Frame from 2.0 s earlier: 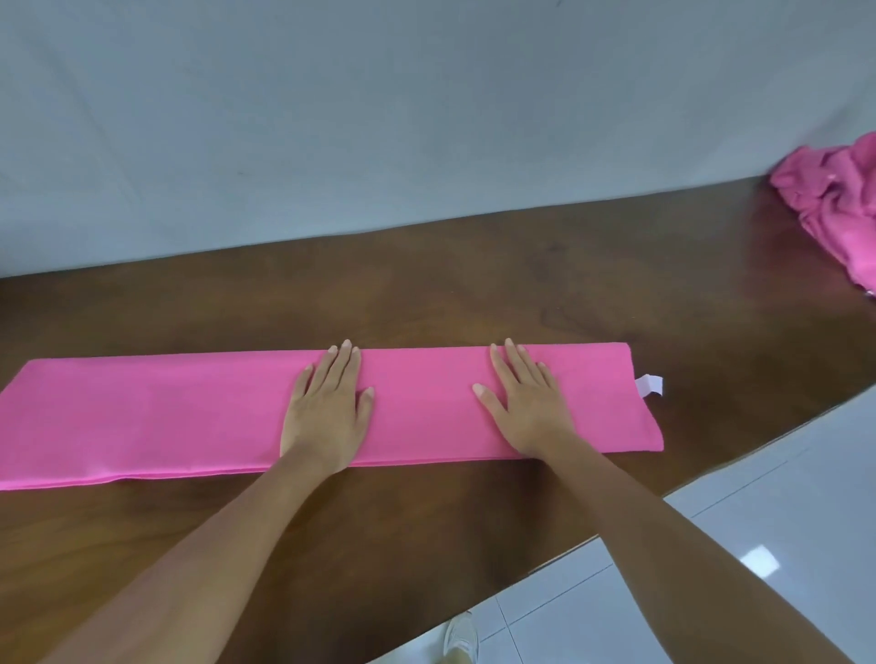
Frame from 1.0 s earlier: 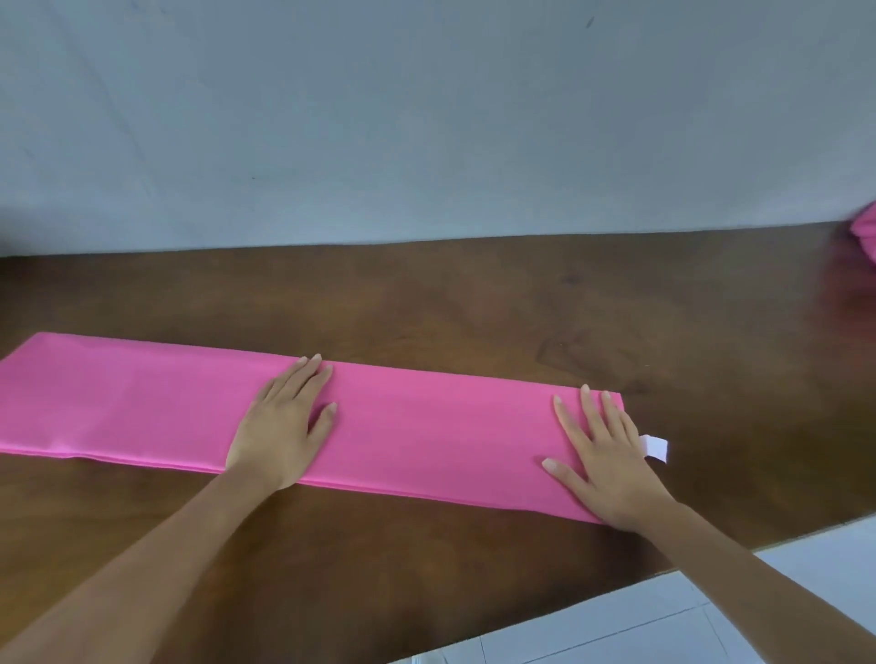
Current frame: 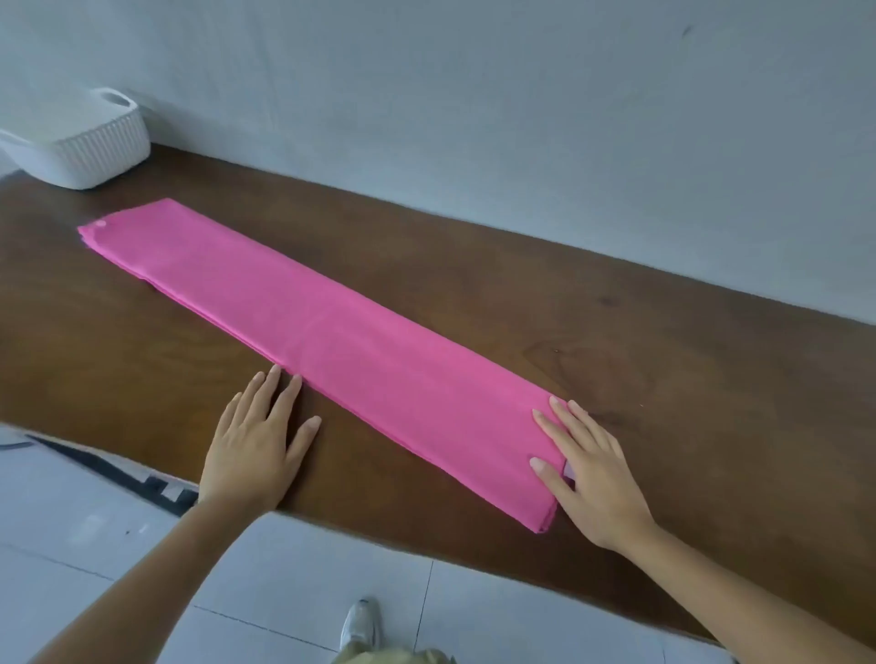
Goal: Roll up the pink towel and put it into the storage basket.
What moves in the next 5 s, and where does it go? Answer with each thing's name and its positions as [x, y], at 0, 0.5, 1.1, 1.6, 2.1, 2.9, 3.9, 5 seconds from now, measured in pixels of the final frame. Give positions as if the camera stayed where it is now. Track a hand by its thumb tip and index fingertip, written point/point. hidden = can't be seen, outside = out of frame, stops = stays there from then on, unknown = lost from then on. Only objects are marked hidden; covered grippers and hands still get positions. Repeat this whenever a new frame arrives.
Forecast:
pink towel: [318, 331] [318, 331] [318, 331] [318, 331] [321, 353] [321, 352] [323, 362] [326, 359]
left hand: [311, 416]/[293, 377] [325, 518]/[282, 466] [396, 528]/[343, 505] [580, 495]/[548, 472] [569, 482]/[559, 483] [562, 472]/[557, 475] [553, 483]/[555, 503] [562, 495]/[547, 501]
right hand: [535, 455]/[536, 408] [540, 458]/[539, 409] [548, 459]/[550, 409] [614, 468]/[599, 463] [606, 448]/[566, 454] [583, 469]/[564, 458] [582, 486]/[566, 462] [592, 475]/[569, 462]

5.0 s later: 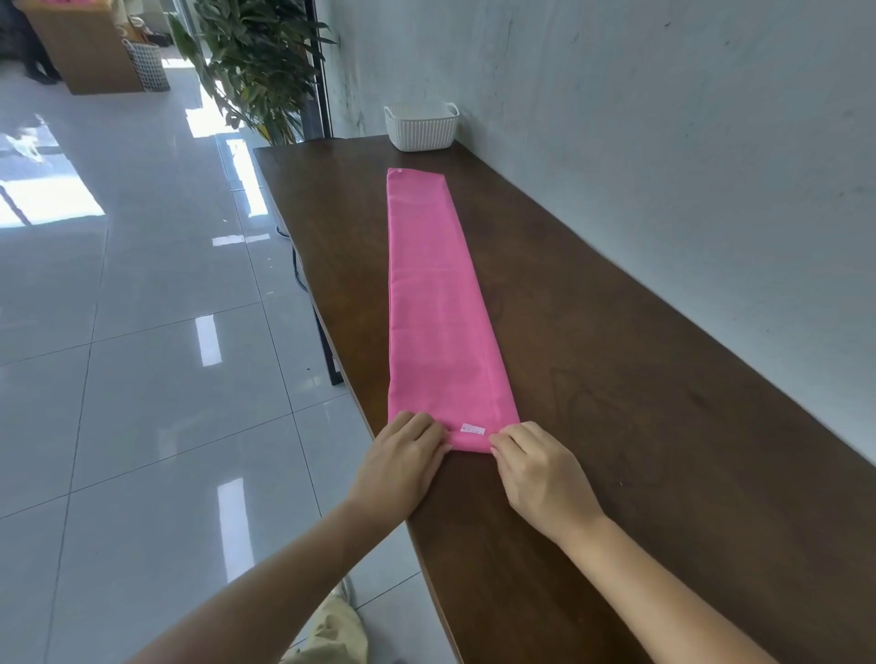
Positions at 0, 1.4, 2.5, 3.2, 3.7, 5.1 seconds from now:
pink towel: [441, 308] [438, 300] [432, 308] [431, 301] [432, 298] [432, 287]
left hand: [451, 438]/[444, 441] [435, 411]/[433, 413] [420, 414]/[416, 413] [413, 393]/[414, 388] [407, 396]/[408, 374] [400, 340]/[393, 333]
right hand: [491, 456]/[489, 441] [483, 416]/[483, 411] [464, 419]/[474, 416] [464, 375]/[479, 379] [462, 369]/[477, 375] [470, 320]/[486, 330]

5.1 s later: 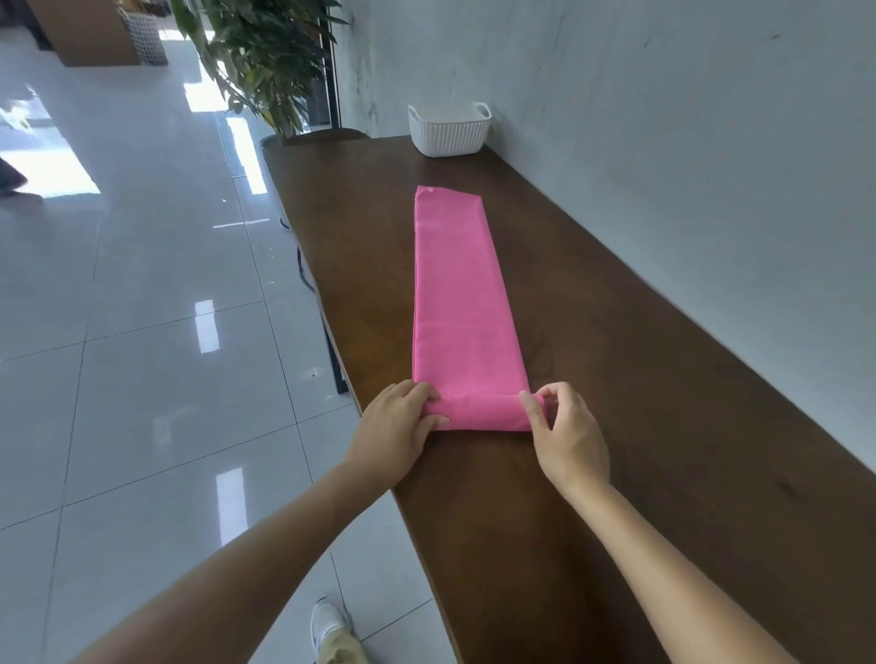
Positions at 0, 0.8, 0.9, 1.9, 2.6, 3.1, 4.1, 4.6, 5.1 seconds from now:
pink towel: [464, 322] [452, 295] [452, 294] [447, 279] [447, 265] [443, 272] [439, 266] [434, 273] [439, 283]
left hand: [443, 412]/[434, 399] [436, 347]/[422, 354] [437, 350]/[425, 353] [433, 333]/[416, 333] [432, 308]/[427, 298] [409, 300]/[404, 310] [419, 307]/[408, 285] [411, 283]/[414, 290] [415, 282]/[394, 289]
right hand: [528, 392]/[542, 399] [509, 357]/[519, 370] [509, 354]/[520, 369] [497, 329]/[507, 327] [489, 291]/[514, 316] [480, 302]/[493, 314] [480, 281]/[492, 303] [488, 292]/[487, 302] [481, 292]/[487, 310]

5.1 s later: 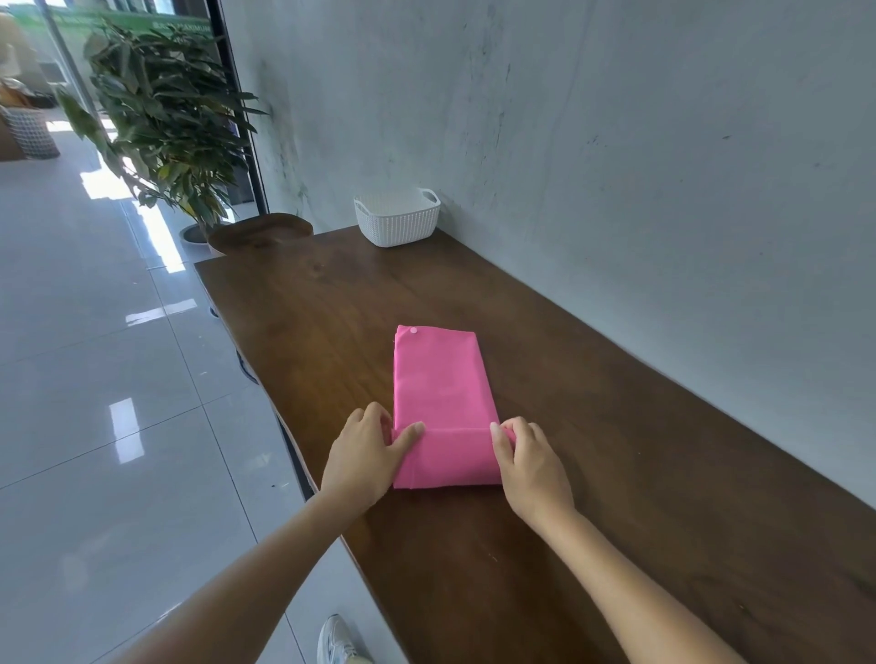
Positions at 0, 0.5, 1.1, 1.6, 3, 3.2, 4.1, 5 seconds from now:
pink towel: [445, 415] [444, 400] [444, 432] [442, 423] [440, 448] [448, 436] [432, 469] [429, 442]
left hand: [419, 421]/[392, 429] [430, 448]/[413, 405] [422, 449]/[413, 440] [414, 426]/[417, 412] [425, 420]/[420, 414] [443, 452]/[433, 405] [426, 484]/[421, 449] [467, 465]/[443, 385]
right hand: [498, 422]/[502, 433] [495, 392]/[502, 418] [490, 446]/[495, 423] [473, 400]/[484, 417] [481, 412]/[481, 418] [475, 389]/[476, 410] [463, 450]/[469, 422] [497, 360]/[455, 416]

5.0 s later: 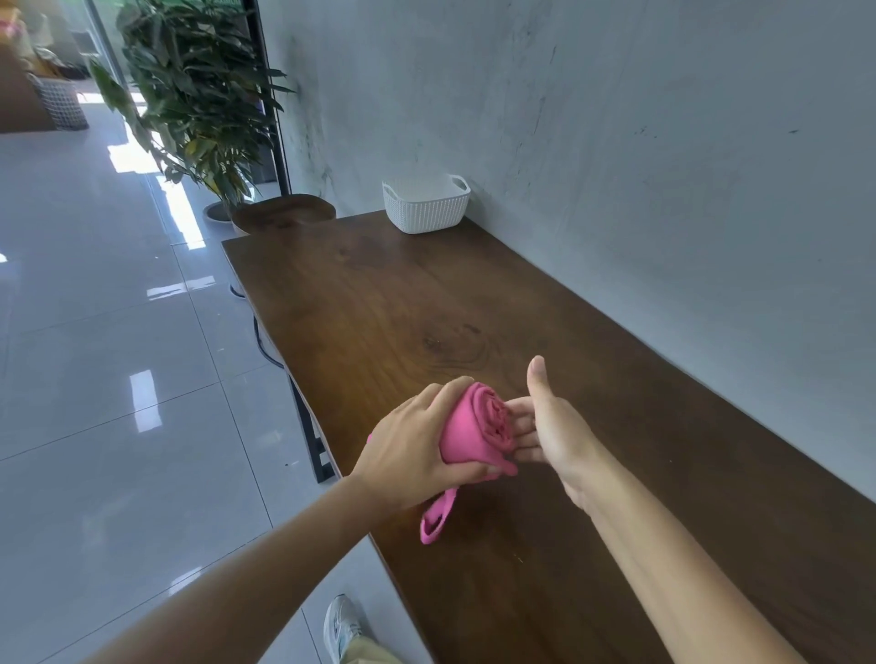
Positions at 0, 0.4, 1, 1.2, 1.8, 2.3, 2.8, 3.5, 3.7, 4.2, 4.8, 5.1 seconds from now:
pink towel: [463, 438] [426, 456] [352, 439] [351, 432] [301, 413] [274, 352] [279, 296] [173, 247] [150, 240] [164, 243] [284, 225] [318, 220]
left hand: [502, 465]/[478, 380] [468, 427]/[424, 370] [373, 375]/[332, 351] [371, 366]/[328, 343] [317, 354]/[287, 342] [291, 305]/[269, 298] [298, 281]/[294, 274] [203, 224]/[249, 240] [167, 279]/[211, 242] [186, 290]/[233, 252] [283, 251]/[301, 223] [317, 241]/[317, 217]
right hand: [537, 358]/[488, 412] [517, 354]/[458, 391] [373, 485]/[409, 471] [378, 468]/[388, 478] [419, 380]/[396, 373] [367, 337]/[356, 321] [322, 266]/[327, 274] [191, 241]/[243, 237] [190, 230]/[239, 232] [189, 233]/[255, 240] [328, 230]/[340, 215] [385, 275]/[394, 270]

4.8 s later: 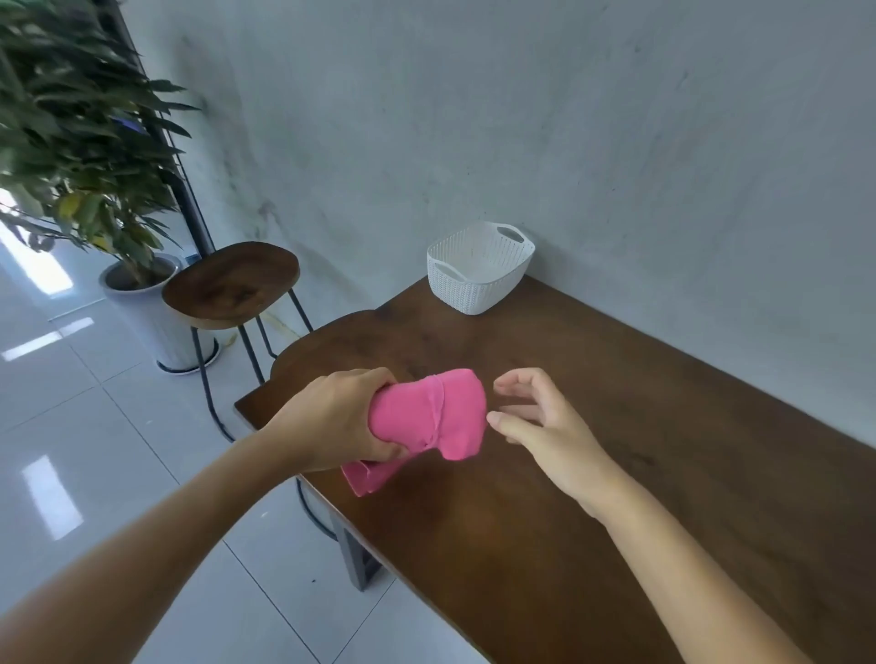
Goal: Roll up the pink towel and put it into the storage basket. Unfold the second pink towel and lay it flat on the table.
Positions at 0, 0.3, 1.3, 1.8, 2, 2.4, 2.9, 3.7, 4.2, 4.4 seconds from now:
pink towel: [413, 420] [425, 372] [472, 214] [473, 234] [472, 244] [475, 244] [464, 241] hidden hidden hidden
left hand: [411, 456]/[406, 387] [426, 401]/[402, 354] [467, 233]/[447, 214] [475, 251]/[457, 239] [469, 258]/[463, 235] [481, 251]/[478, 241] [530, 365]/[535, 354] outside outside outside
right hand: [487, 414]/[495, 383] [529, 423]/[530, 407] [537, 417]/[566, 393] [533, 414]/[564, 395] [532, 414]/[564, 396] [529, 415]/[563, 396] [554, 472]/[585, 448] outside unknown

